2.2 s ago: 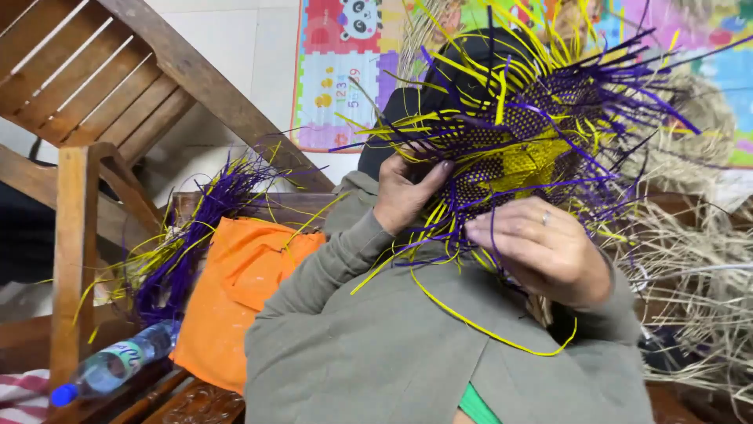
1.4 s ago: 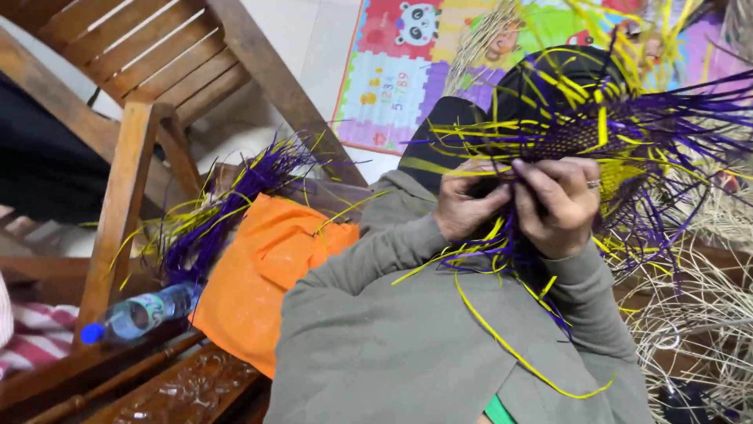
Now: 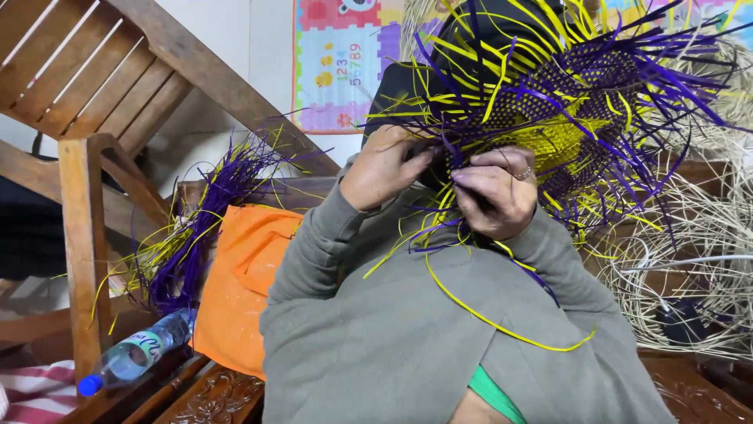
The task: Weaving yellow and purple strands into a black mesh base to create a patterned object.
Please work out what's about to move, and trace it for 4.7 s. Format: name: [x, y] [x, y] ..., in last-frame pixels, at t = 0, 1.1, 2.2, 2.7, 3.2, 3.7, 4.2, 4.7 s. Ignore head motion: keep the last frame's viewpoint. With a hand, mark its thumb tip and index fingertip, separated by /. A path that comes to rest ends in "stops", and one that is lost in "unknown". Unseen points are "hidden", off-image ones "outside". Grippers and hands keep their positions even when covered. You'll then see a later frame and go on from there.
purple and yellow woven piece: [551, 124] [557, 107] [542, 107] [540, 106] [545, 104] [539, 91] [537, 104] [532, 104]
left hand: [439, 150]/[436, 146] [467, 140]/[466, 142] [469, 138]/[471, 142] [469, 139]/[468, 143] [465, 139]/[471, 136] [453, 149]/[458, 144] [455, 143]/[461, 146] [453, 141]/[463, 140]
right hand: [454, 186]/[453, 181] [484, 153]/[501, 128] [469, 139]/[475, 138] [467, 139]/[475, 138] [466, 141]/[474, 139] [459, 139]/[457, 134] [462, 127]/[456, 128] [462, 123]/[458, 123]

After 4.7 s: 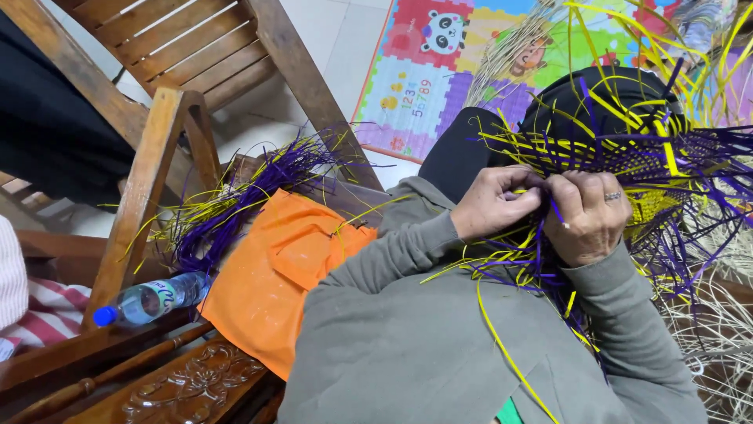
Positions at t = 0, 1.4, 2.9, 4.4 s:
purple and yellow woven piece: [629, 179] [614, 175] [620, 179] [646, 177]
left hand: [536, 192]/[547, 193] [524, 180]/[524, 186] [518, 191]/[523, 190] [535, 181]/[533, 200]
right hand: [556, 178]/[553, 176] [519, 205]/[523, 200] [547, 211]/[547, 205] [543, 203]/[543, 198]

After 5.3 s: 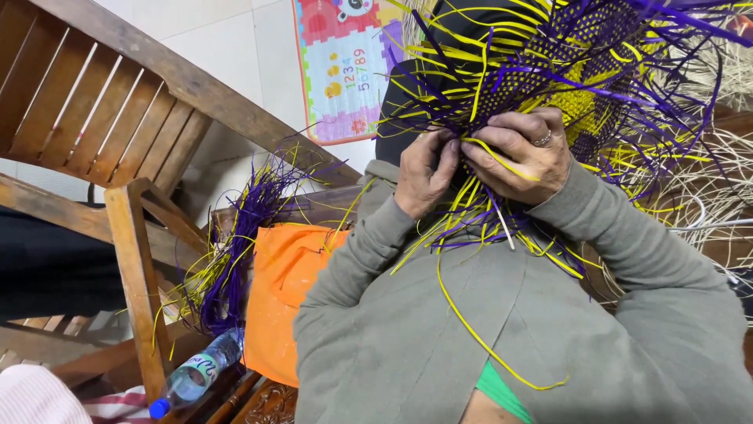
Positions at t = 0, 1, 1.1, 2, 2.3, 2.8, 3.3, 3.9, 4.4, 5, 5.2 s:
purple and yellow woven piece: [555, 85] [548, 82] [550, 82] [546, 86] [543, 86] [540, 89] [541, 87] [546, 88] [551, 86] [548, 82] [547, 82]
left hand: [454, 142]/[455, 139] [454, 146]/[457, 142] [456, 145]/[459, 141] [461, 143]/[464, 154] [459, 143]/[460, 143] [460, 146]/[464, 143] [465, 142]/[466, 142] [460, 149]/[462, 144] [462, 148]/[461, 147] [452, 145]/[451, 138] [460, 148]/[458, 150]
right hand: [466, 154]/[465, 151] [478, 143]/[469, 135] [482, 143]/[473, 132] [473, 153]/[469, 144] [470, 159]/[465, 143] [472, 148]/[463, 144] [467, 152]/[467, 151] [476, 129]/[481, 131] [494, 123]/[493, 126] [474, 148]/[463, 144] [471, 151]/[464, 149]

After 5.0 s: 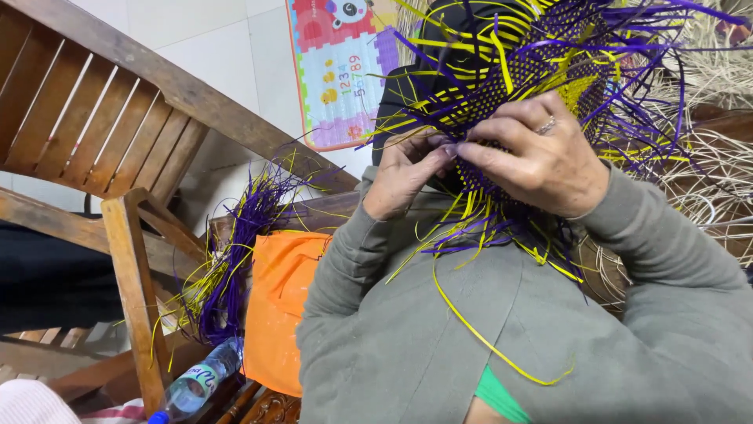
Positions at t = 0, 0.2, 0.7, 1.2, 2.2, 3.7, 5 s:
left hand: [450, 149]/[448, 142] [458, 152]/[456, 154] [449, 144]/[453, 146] [449, 146]/[452, 142] [452, 142]/[455, 158] [460, 146]/[454, 138] [459, 145]/[452, 135]
right hand: [473, 152]/[462, 148] [469, 155]/[462, 152] [458, 125]/[471, 133] [456, 131]/[459, 126] [473, 154]/[467, 152] [464, 132]/[456, 137] [459, 167]/[464, 160]

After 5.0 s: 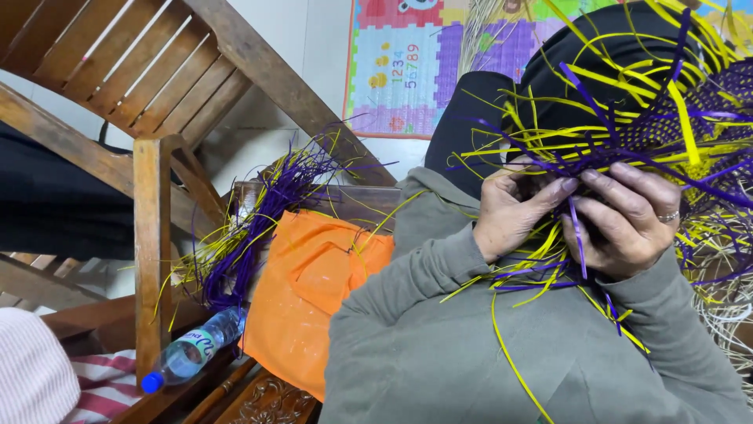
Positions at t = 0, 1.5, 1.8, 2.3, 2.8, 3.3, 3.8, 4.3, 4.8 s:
purple and yellow woven piece: [665, 147] [663, 148] [658, 147] [689, 162] [683, 143] [683, 143] [683, 143] [683, 143] [674, 155]
left hand: [571, 184]/[564, 172] [577, 194]/[568, 185] [569, 181]/[558, 175] [523, 209]/[524, 194] [627, 346]/[713, 292] [613, 285]/[681, 242] [611, 294]/[675, 244] [640, 384]/[691, 376] [576, 190]/[570, 181]
right hand: [567, 209]/[574, 203] [616, 195]/[607, 190] [636, 192]/[637, 191] [575, 227]/[558, 184] [533, 112]/[500, 76] [527, 122]/[525, 82] [523, 127]/[546, 75] [579, 145]/[617, 64] [683, 197]/[646, 95]

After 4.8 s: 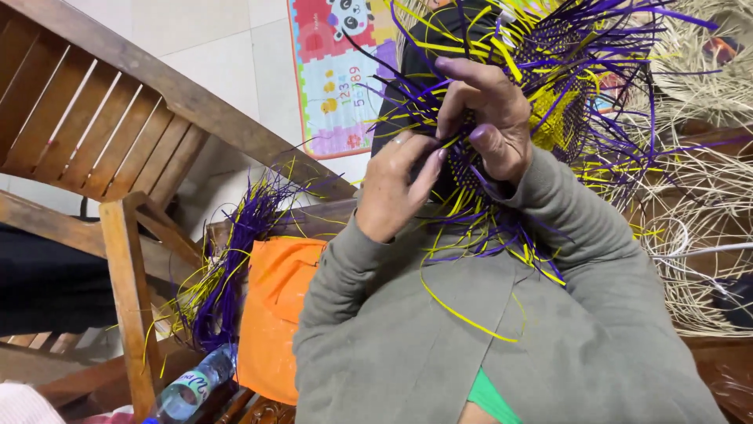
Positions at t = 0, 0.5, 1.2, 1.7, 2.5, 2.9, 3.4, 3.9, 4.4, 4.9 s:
left hand: [442, 153]/[439, 147] [446, 152]/[449, 154] [448, 156]/[454, 158] [452, 159]/[454, 154] [448, 157]/[451, 155] [448, 149]/[453, 147] [435, 157]/[448, 154] [447, 155]/[449, 158] [453, 151]/[451, 144] [451, 158]/[449, 152]
right hand: [478, 134]/[444, 63] [454, 157]/[453, 156] [453, 143]/[451, 143] [444, 146]/[449, 142] [461, 175]/[454, 173] [460, 164]/[451, 161] [458, 162]/[454, 159] [460, 161]/[453, 158] [468, 167]/[460, 147] [455, 161]/[447, 139]

